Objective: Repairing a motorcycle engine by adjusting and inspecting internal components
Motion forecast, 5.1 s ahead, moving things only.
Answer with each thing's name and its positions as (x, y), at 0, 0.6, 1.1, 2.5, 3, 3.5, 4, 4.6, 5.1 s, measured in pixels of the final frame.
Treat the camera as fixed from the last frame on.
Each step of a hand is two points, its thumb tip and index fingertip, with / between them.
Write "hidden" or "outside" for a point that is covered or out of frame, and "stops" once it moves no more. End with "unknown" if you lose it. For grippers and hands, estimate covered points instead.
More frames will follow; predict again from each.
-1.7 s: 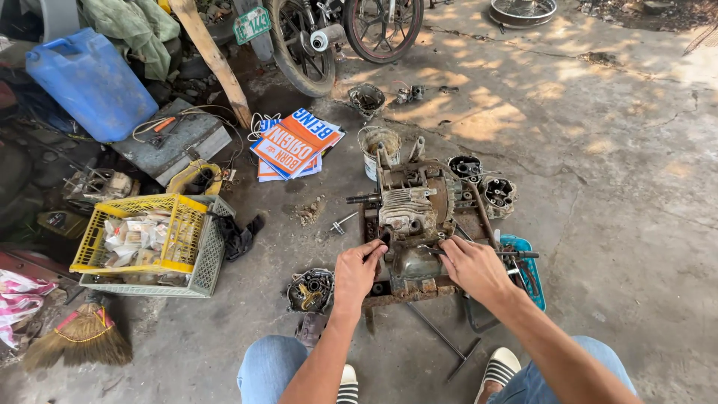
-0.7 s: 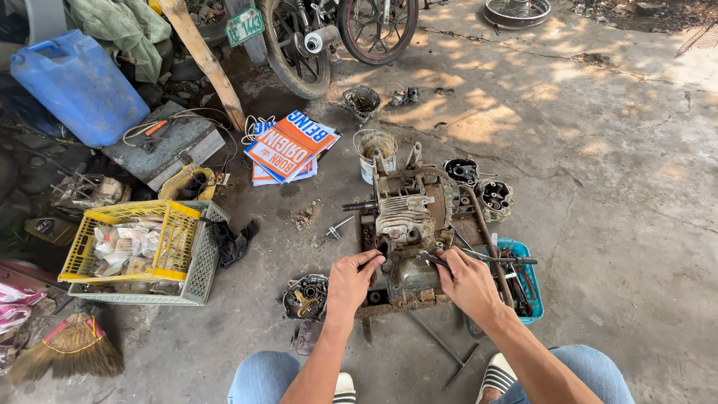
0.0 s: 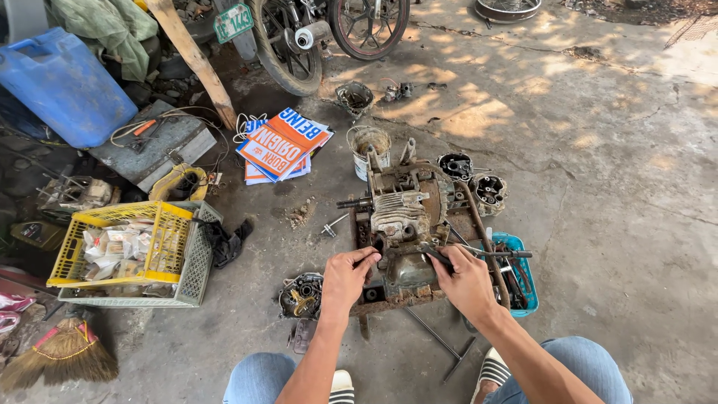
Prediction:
small dark metal socket tool: (436, 255) (432, 261) (438, 258) (439, 259) (437, 262) (444, 258) (437, 257) (436, 260) (469, 248)
right hand: (434, 256)/(438, 257) (439, 261)/(433, 255) (439, 260)/(441, 258) (439, 256)/(441, 258) (445, 259)/(440, 261) (437, 257)/(443, 255) (440, 257)/(440, 256) (446, 258)/(436, 259) (462, 243)/(449, 246)

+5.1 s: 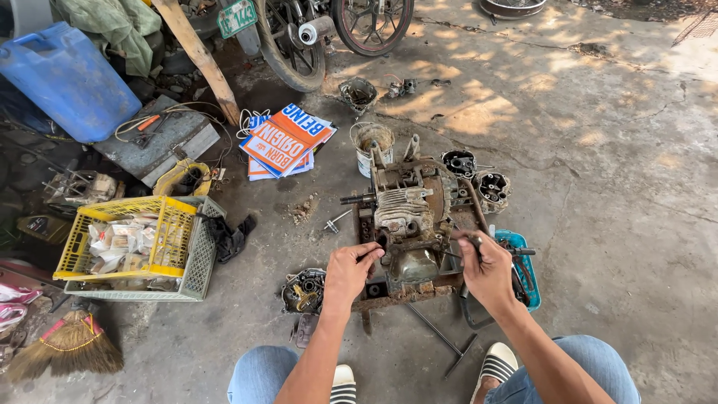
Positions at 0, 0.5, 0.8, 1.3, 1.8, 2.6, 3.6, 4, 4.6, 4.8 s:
small dark metal socket tool: (471, 241) (449, 257) (445, 268) (449, 267) (453, 266) (457, 268) (453, 271) (455, 271) stops
right hand: (463, 237)/(450, 239) (435, 250)/(439, 245) (437, 248)/(438, 250) (448, 253)/(437, 253) (443, 250)/(438, 242) (449, 248)/(438, 246) (456, 252)/(432, 246) (443, 250)/(438, 239) (452, 252)/(436, 250) (447, 250)/(434, 248)

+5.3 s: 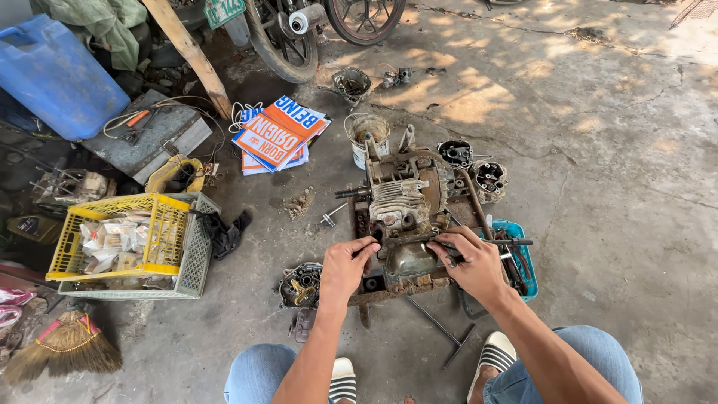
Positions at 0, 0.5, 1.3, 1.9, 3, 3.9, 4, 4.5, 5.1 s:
right hand: (434, 241)/(437, 240) (448, 246)/(429, 241) (432, 241)/(441, 244) (446, 246)/(426, 237) (430, 244)/(439, 246) (433, 241)/(438, 243) (435, 242)/(435, 242) (440, 244)/(426, 236) (433, 241)/(440, 245)

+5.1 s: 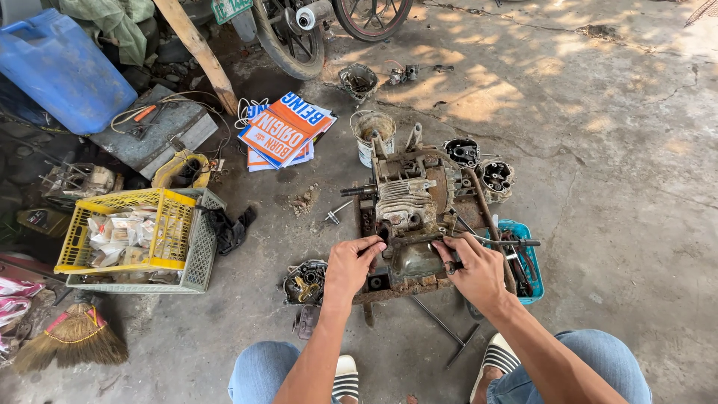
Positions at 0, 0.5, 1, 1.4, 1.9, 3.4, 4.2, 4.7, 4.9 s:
small dark metal socket tool: (451, 265) (452, 266) (455, 261) (453, 266) (464, 266) (532, 220) hidden hidden hidden
metal ring wrench: hidden hidden hidden hidden hidden hidden (519, 265) (407, 252) (408, 235)
right hand: (439, 241)/(446, 244) (462, 257)/(429, 239) (440, 244)/(447, 243) (439, 243)/(436, 241) (454, 246)/(442, 238) (510, 211)/(513, 204) (517, 271)/(518, 269) (414, 259)/(405, 247) (416, 241)/(419, 239)

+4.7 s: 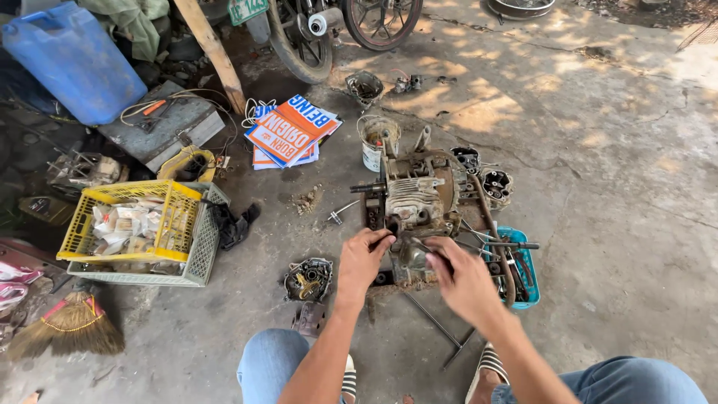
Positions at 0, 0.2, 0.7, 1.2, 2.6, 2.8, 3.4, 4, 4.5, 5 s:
metal ring wrench: (422, 247) (422, 231) (420, 224) (403, 225) (381, 219) (378, 222) (376, 247) (392, 252) (425, 224) (400, 215)
left hand: (391, 238)/(389, 234) (391, 238)/(392, 234) (390, 238)/(392, 235) (391, 235)/(392, 232) (408, 241)/(395, 246) (408, 244)/(398, 253) (322, 277)/(314, 265) (371, 221)/(370, 213) (412, 243)/(402, 234) (413, 246)/(401, 236)
right hand: (429, 253)/(420, 242) (430, 237)/(433, 236) (426, 227)/(433, 227) (410, 228)/(417, 223) (366, 206)/(390, 218) (362, 198)/(379, 227) (350, 263)/(369, 270) (373, 276)/(390, 283) (452, 174)/(444, 193) (410, 175)/(400, 204)

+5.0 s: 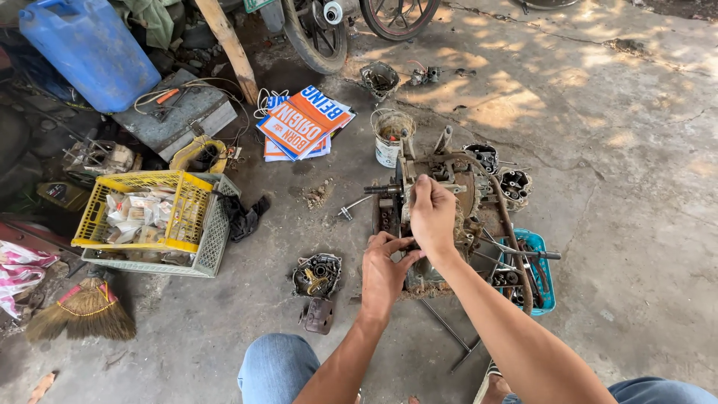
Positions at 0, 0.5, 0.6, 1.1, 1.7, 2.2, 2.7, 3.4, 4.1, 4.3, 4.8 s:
metal ring wrench: (412, 219) hidden hidden hidden (446, 235) (432, 230) hidden hidden (460, 228) (455, 228) (446, 226)
left hand: (424, 251)/(412, 239) (367, 263)/(367, 253) (348, 259)/(350, 248) (413, 242)/(415, 233) (419, 244)/(422, 234) (422, 245)/(421, 236) (391, 255)/(369, 231) (382, 237)/(383, 225) (417, 245)/(423, 243) (416, 241)/(422, 239) (420, 243)/(419, 232)
right hand: (424, 177)/(412, 207) (352, 235)/(368, 243) (355, 251)/(367, 257) (389, 287)/(398, 296) (484, 189)/(468, 221) (457, 173)/(440, 191) (355, 234)/(367, 240) (361, 315)/(356, 306) (478, 222)/(469, 219) (476, 218)/(468, 215) (463, 220)/(457, 219)

